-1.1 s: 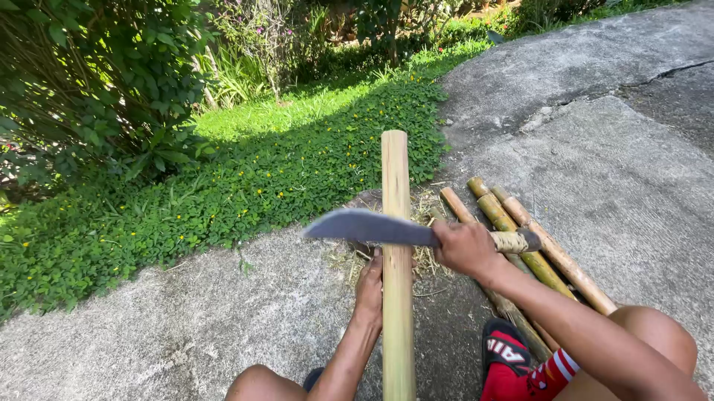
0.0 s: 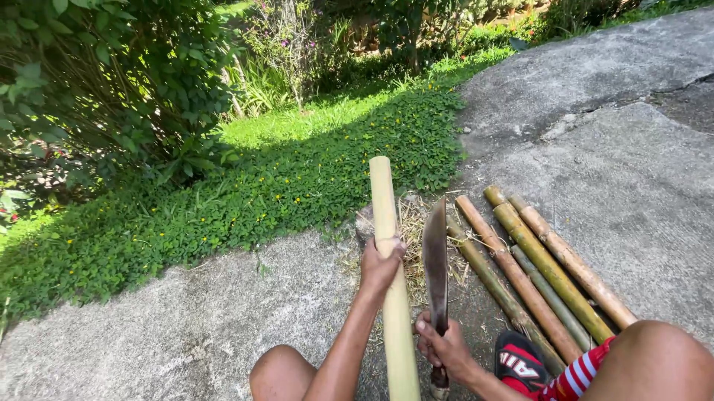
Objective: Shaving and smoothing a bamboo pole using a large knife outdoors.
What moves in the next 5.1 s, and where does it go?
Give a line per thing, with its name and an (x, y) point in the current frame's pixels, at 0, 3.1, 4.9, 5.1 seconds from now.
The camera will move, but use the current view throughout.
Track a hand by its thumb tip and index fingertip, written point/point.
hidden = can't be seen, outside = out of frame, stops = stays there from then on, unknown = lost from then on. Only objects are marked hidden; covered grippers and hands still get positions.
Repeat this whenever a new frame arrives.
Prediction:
large knife with wrapped handle: (437, 295) (468, 206) (558, 239) (506, 276)
pale shaved bamboo pole: (395, 295) (431, 253) (258, 368) (258, 368)
left hand: (401, 244)/(388, 236) (372, 354)/(362, 348) unknown
right hand: (418, 323)/(418, 327) (445, 232)/(437, 224) (549, 227)/(553, 224) (507, 252)/(493, 248)

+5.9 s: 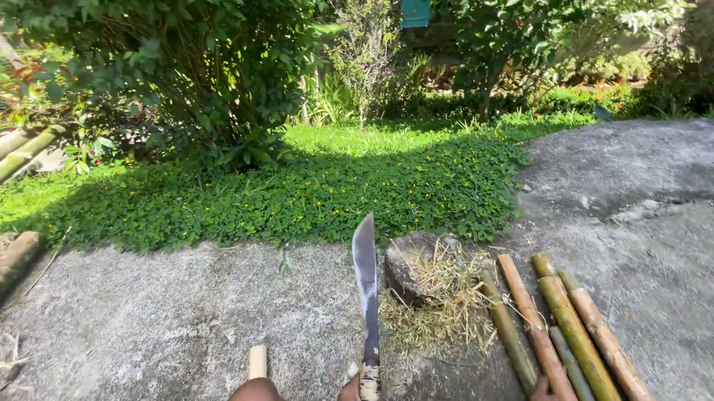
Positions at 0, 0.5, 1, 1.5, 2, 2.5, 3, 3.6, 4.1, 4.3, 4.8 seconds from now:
large knife with wrapped handle: (370, 323) (373, 293) (431, 105) (483, 71) (527, 114) (587, 180) (460, 282) (510, 291) (466, 306) (416, 306) (391, 314)
green-brown bamboo pole with twig: (509, 334) (511, 266) (447, 215) (438, 233) (455, 260) (452, 259) (430, 272) (424, 270) (382, 264) (376, 282) (370, 289)
left hand: (385, 390)/(381, 364) (389, 350)/(384, 334) (447, 208)/(435, 178) (491, 149)/(467, 147) (512, 183)/(486, 171) (471, 177)/(454, 165) (405, 261)/(394, 239) (406, 253)/(387, 234) (373, 263)/(354, 249) (365, 281)/(350, 270) (365, 293)/(349, 281)

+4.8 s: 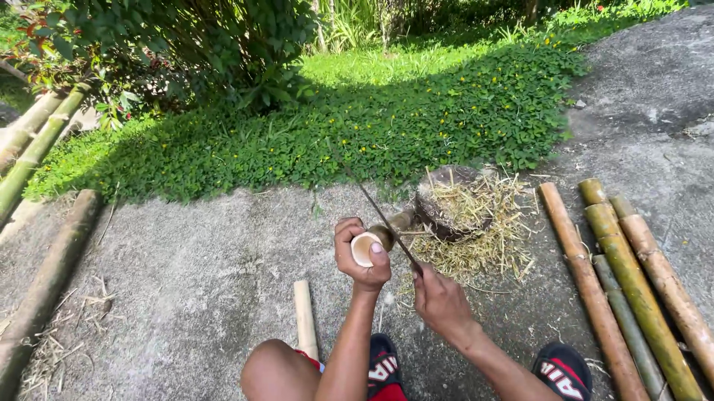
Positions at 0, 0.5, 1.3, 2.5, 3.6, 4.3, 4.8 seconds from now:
large knife with wrapped handle: (408, 255) (404, 247) (433, 244) (457, 259) (435, 246) (412, 257) (420, 253)
green-brown bamboo pole with twig: (383, 235) (384, 236) (387, 227) (392, 221) (390, 229) (389, 239) (386, 243)
left hand: (377, 240)/(361, 228) (379, 240)/(364, 229) (380, 240)/(365, 229) (383, 220)/(369, 210) (379, 231)/(365, 221) (381, 239)/(365, 229) (364, 255)/(358, 239)
right hand: (417, 275)/(417, 264) (420, 278)/(420, 271) (437, 285)/(433, 273) (438, 280)/(434, 271) (432, 282)/(426, 277) (429, 285)/(428, 282) (429, 291)/(423, 285)

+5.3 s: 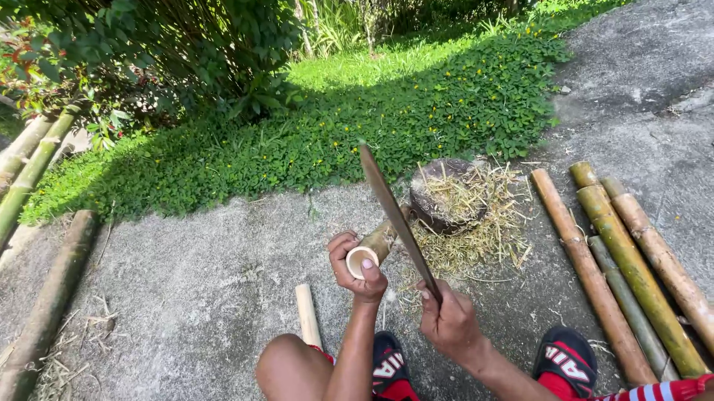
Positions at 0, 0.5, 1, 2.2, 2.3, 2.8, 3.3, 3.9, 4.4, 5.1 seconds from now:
large knife with wrapped handle: (418, 260) (425, 263) (420, 260) (404, 257) (404, 257) (420, 257) (395, 259) (404, 256) (400, 260) (405, 272)
right hand: (422, 292)/(420, 289) (424, 292)/(422, 287) (424, 292)/(421, 288) (425, 283)/(424, 285) (424, 286)/(422, 286) (435, 285)/(432, 286) (420, 287)/(423, 288) (421, 289)/(421, 289) stops

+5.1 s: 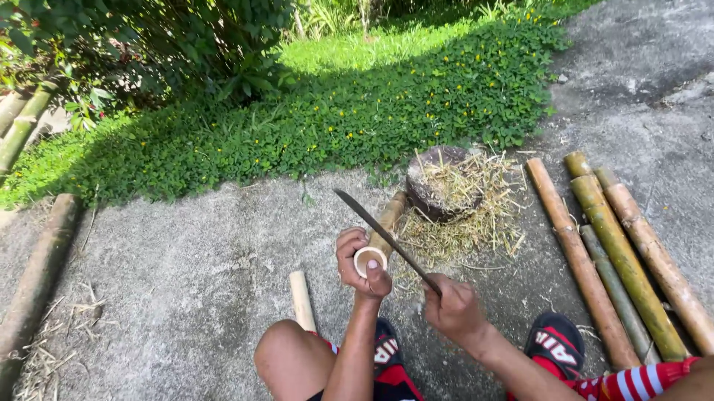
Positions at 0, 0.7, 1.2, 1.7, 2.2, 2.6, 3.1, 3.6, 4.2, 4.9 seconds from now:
large knife with wrapped handle: (409, 261) (429, 248) (401, 249) (397, 250) (397, 250) (411, 255) (400, 258) (406, 247) (388, 252) (396, 246)
left hand: (372, 259)/(364, 242) (361, 257)/(352, 240) (371, 255)/(357, 244) (370, 252)/(356, 242) (366, 254)/(351, 242) (368, 251)/(354, 239) (365, 253)/(350, 242) (359, 257)/(347, 246) (357, 259)/(347, 247) (360, 253)/(349, 243)
right hand: (426, 284)/(426, 280) (441, 267)/(440, 268) (420, 276)/(421, 278) (416, 273)/(417, 277) (414, 271)/(414, 273) (419, 276)/(418, 276) (417, 278)/(417, 279) (418, 279)/(413, 284) (409, 277)/(408, 281) (412, 275)/(413, 278)

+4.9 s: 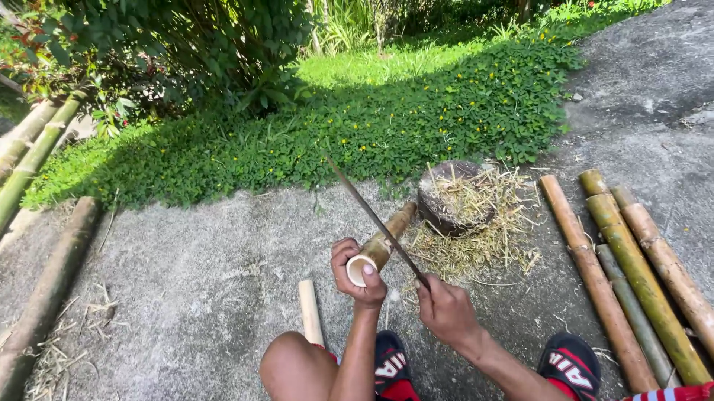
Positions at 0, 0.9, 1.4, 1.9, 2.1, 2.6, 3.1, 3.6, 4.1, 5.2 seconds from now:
large knife with wrapped handle: (403, 254) (399, 249) (422, 259) (403, 255) (404, 254) (386, 261) (380, 258) (404, 255) (487, 245) (462, 240)
green-brown bamboo pole with twig: (382, 244) (380, 240) (373, 243) (377, 243) (379, 240) (382, 239) (382, 238) (376, 241) (383, 224) (395, 202)
left hand: (367, 260)/(356, 250) (367, 261)/(355, 250) (356, 266)/(344, 255) (364, 257)/(349, 246) (369, 256)/(352, 247) (366, 259)/(350, 254) (364, 258)/(349, 252) (365, 253)/(340, 247) (370, 224)/(339, 200) (370, 189)/(341, 174)
right hand: (419, 284)/(420, 287) (417, 282)/(419, 287) (435, 288)/(439, 291) (419, 282)/(420, 287) (417, 281)/(416, 281) (413, 292)/(413, 292) (409, 285)/(411, 284) (422, 280)/(422, 281) (483, 272)/(481, 284) (466, 264)/(461, 271)

